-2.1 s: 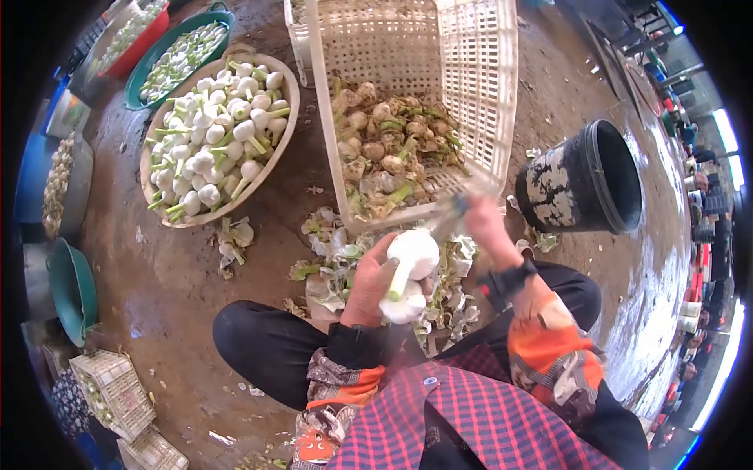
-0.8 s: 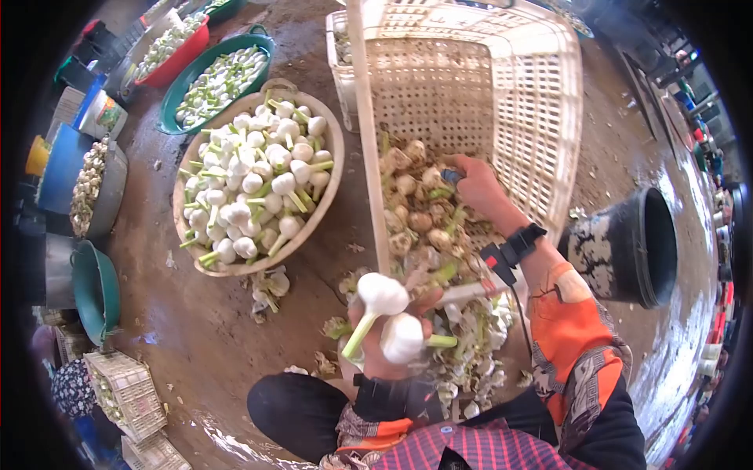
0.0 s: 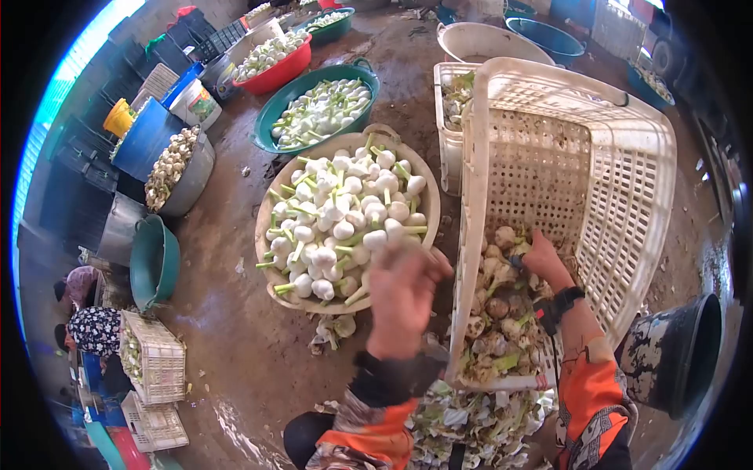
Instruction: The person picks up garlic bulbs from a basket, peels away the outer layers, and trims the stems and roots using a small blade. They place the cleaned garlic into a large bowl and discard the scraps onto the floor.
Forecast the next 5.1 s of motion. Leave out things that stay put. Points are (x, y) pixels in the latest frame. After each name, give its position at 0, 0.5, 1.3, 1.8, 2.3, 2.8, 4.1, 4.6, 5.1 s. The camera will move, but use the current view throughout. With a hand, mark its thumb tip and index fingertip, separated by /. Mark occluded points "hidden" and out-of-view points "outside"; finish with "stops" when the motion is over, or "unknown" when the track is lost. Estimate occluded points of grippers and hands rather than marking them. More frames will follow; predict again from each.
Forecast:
large round garlic bulb with thick stem: hidden (488, 398) (466, 435) (470, 431) (483, 460) (476, 446) (345, 227) hidden hidden
pinkish garlic bulb with thin stem: hidden hidden hidden hidden hidden hidden hidden (545, 282) (491, 421)
left hand: (414, 247)/(417, 257) (507, 415)/(491, 371) (444, 420)/(484, 418) (453, 429)/(481, 411) (467, 454)/(493, 431) (469, 442)/(491, 425) (318, 227)/(342, 211) (507, 344)/(499, 283) (500, 435)/(495, 400)
right hand: (530, 256)/(533, 239) (535, 396)/(531, 367) (504, 432)/(507, 413) (518, 438)/(525, 418) (560, 395)/(554, 387) (506, 459)/(500, 443) (532, 275)/(528, 254) (544, 281)/(547, 263) (513, 414)/(521, 385)

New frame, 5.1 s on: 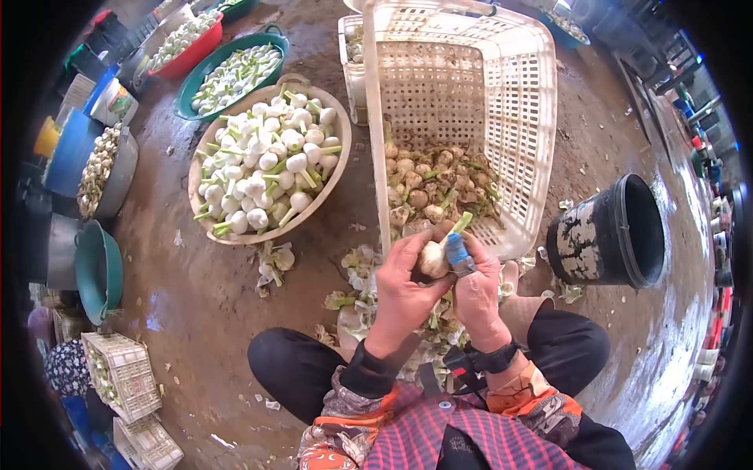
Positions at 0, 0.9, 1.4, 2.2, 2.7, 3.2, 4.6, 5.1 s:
pinkish garlic bulb with thin stem: (433, 258) (426, 289) (406, 282) (414, 290) (425, 280) (412, 286) (435, 303) (428, 298)
left hand: (448, 273)/(427, 230) (444, 305)/(423, 261) (407, 292)/(407, 259) (395, 278)/(431, 277) (417, 287)/(426, 273) (394, 286)/(418, 274) (427, 310)/(434, 282) (425, 298)/(433, 281)
right hand: (450, 243)/(449, 221) (445, 278)/(435, 249) (452, 277)/(439, 255) (437, 290)/(435, 275) (446, 286)/(441, 281) (487, 256)/(488, 249) (488, 262)/(481, 256) (455, 305)/(446, 289)

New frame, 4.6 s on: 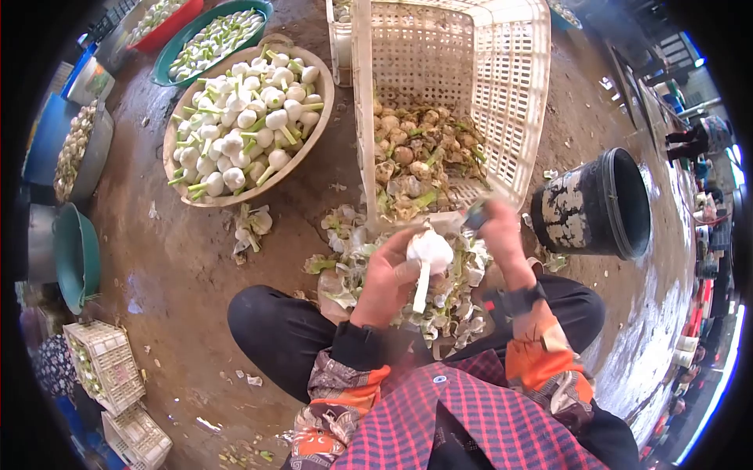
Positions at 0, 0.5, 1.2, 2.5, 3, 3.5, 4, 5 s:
pinkish garlic bulb with thin stem: (429, 253) (421, 250) (434, 258) (432, 249) (427, 261) (424, 270) (424, 272) (424, 277)
garlic bulb with thick bright green stem: hidden hidden hidden hidden hidden (443, 150) (417, 236) (434, 243)
left hand: (422, 259)/(426, 231) (418, 249)/(425, 232) (445, 269)/(438, 228) (451, 262)/(454, 263) (434, 253)/(430, 253) (427, 246)/(424, 233) (433, 243)/(410, 214) (428, 239)/(432, 233)
right hand: (479, 217)/(471, 211) (450, 258)/(441, 238) (452, 251)/(443, 244) (457, 234)/(431, 223) (464, 209)/(443, 196) (442, 155)/(441, 147) (434, 210)/(425, 204) (457, 248)/(452, 225)

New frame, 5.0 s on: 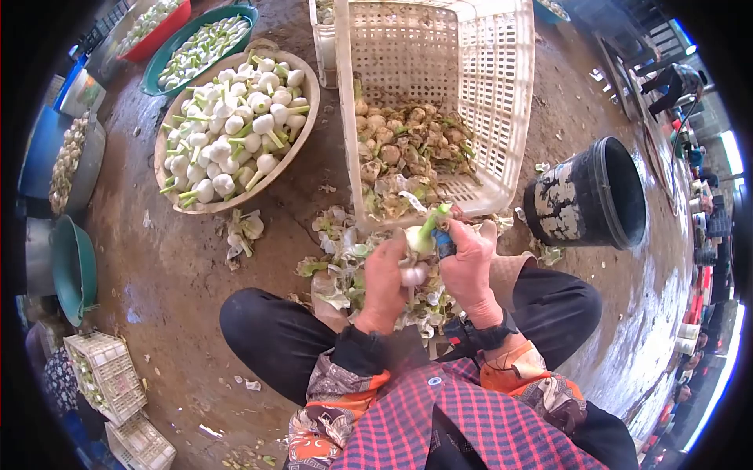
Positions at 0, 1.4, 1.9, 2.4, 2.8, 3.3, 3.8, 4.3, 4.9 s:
pinkish garlic bulb with thin stem: (412, 275) hidden (415, 275) (410, 272) (406, 271) (401, 269) (410, 279) (421, 290) (422, 281)
garlic bulb with thick bright green stem: (420, 240) (442, 268) (431, 233) (430, 242) (433, 247) (455, 246) (444, 256) (460, 239) (458, 250)
left hand: (414, 236)/(418, 230) (421, 260)/(432, 252) (411, 241)/(419, 235) (421, 259)/(414, 258) (424, 261)/(418, 262) (397, 244)/(404, 249) (432, 268)/(430, 270) (429, 258)/(431, 248) (422, 251)/(428, 266)
right hand: (444, 244)/(438, 221) (428, 223)/(410, 206) (445, 222)/(437, 209) (442, 227)/(434, 224) (442, 239)/(435, 228) (465, 231)/(452, 227) (445, 244)/(436, 237) (491, 228)/(462, 211) (489, 206)/(462, 218)

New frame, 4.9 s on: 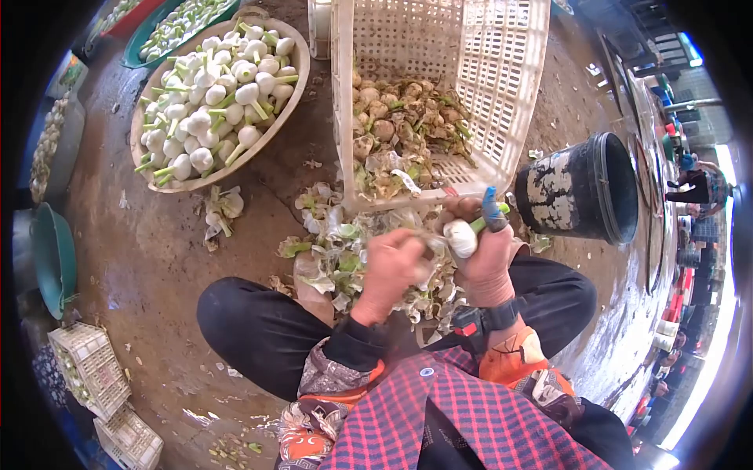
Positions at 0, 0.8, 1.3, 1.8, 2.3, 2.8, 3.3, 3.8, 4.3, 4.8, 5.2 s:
pinkish garlic bulb with thin stem: (420, 270) (238, 161) hidden hidden hidden hidden hidden hidden hidden hidden hidden
garlic bulb with thick bright green stem: (460, 239) (277, 113) hidden hidden hidden hidden hidden hidden hidden hidden hidden
small garlic bulb with slim stem: hidden hidden hidden hidden (437, 100) (416, 189) (403, 229) (412, 242) (421, 241) (388, 224) (398, 215)
left hand: (422, 238)/(427, 254) (214, 159)/(221, 148) (268, 123)/(280, 115) (389, 163)/(393, 155) (399, 162)/(404, 157) (413, 192)/(409, 167) (411, 244)/(402, 187) (416, 258)/(415, 195) (429, 247)/(420, 234) (371, 222)/(388, 209) (387, 206)/(402, 199)
right hand: (497, 193)/(466, 204) (296, 62)/(270, 80) (428, 100)/(418, 84) (413, 96)/(409, 89) (443, 97)/(442, 98) (460, 151)/(451, 151) (457, 231)/(439, 197) (439, 236)/(434, 225) (442, 227)/(438, 235) (488, 221)/(476, 217) (447, 129)/(447, 110)

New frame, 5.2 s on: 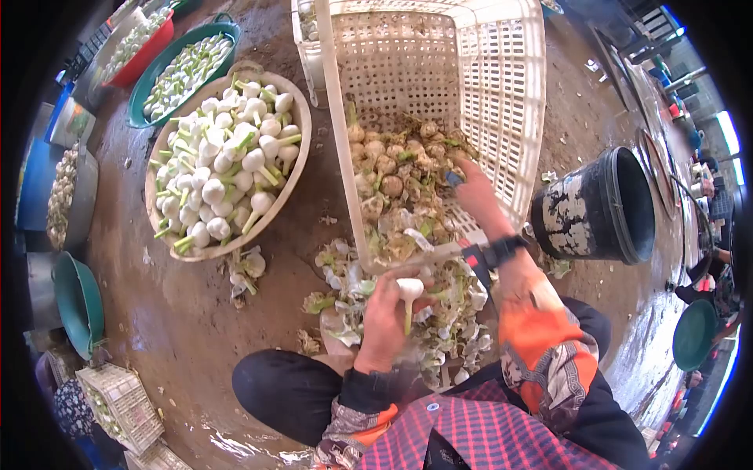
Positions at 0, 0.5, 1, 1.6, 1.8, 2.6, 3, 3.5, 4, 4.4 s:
small garlic bulb with slim stem: (409, 289) (409, 303) (410, 318) (410, 335) (410, 340) (410, 338) (412, 339) (414, 343) (416, 348) hidden
medium garlic bulb with green stem: (458, 161) (404, 271) (417, 304) (423, 309) (425, 309) (421, 295) (424, 301) (453, 328) (431, 318) (447, 338)
left hand: (398, 283)/(413, 271) (402, 271)/(409, 253) (441, 317)/(422, 275) (435, 316)/(421, 281) (400, 303)/(418, 293) (407, 306)/(415, 281) (417, 308)/(426, 289) (439, 323)/(449, 309) (432, 319)/(435, 297) (435, 326)/(446, 312)
right hand: (455, 181)/(453, 160) (430, 269)/(417, 260) (449, 274)/(436, 263) (442, 306)/(442, 278) (455, 309)/(462, 272) (474, 311)/(462, 287) (453, 315)/(450, 301) (444, 287)/(422, 271) (463, 326)/(453, 310) (439, 297)/(419, 275)

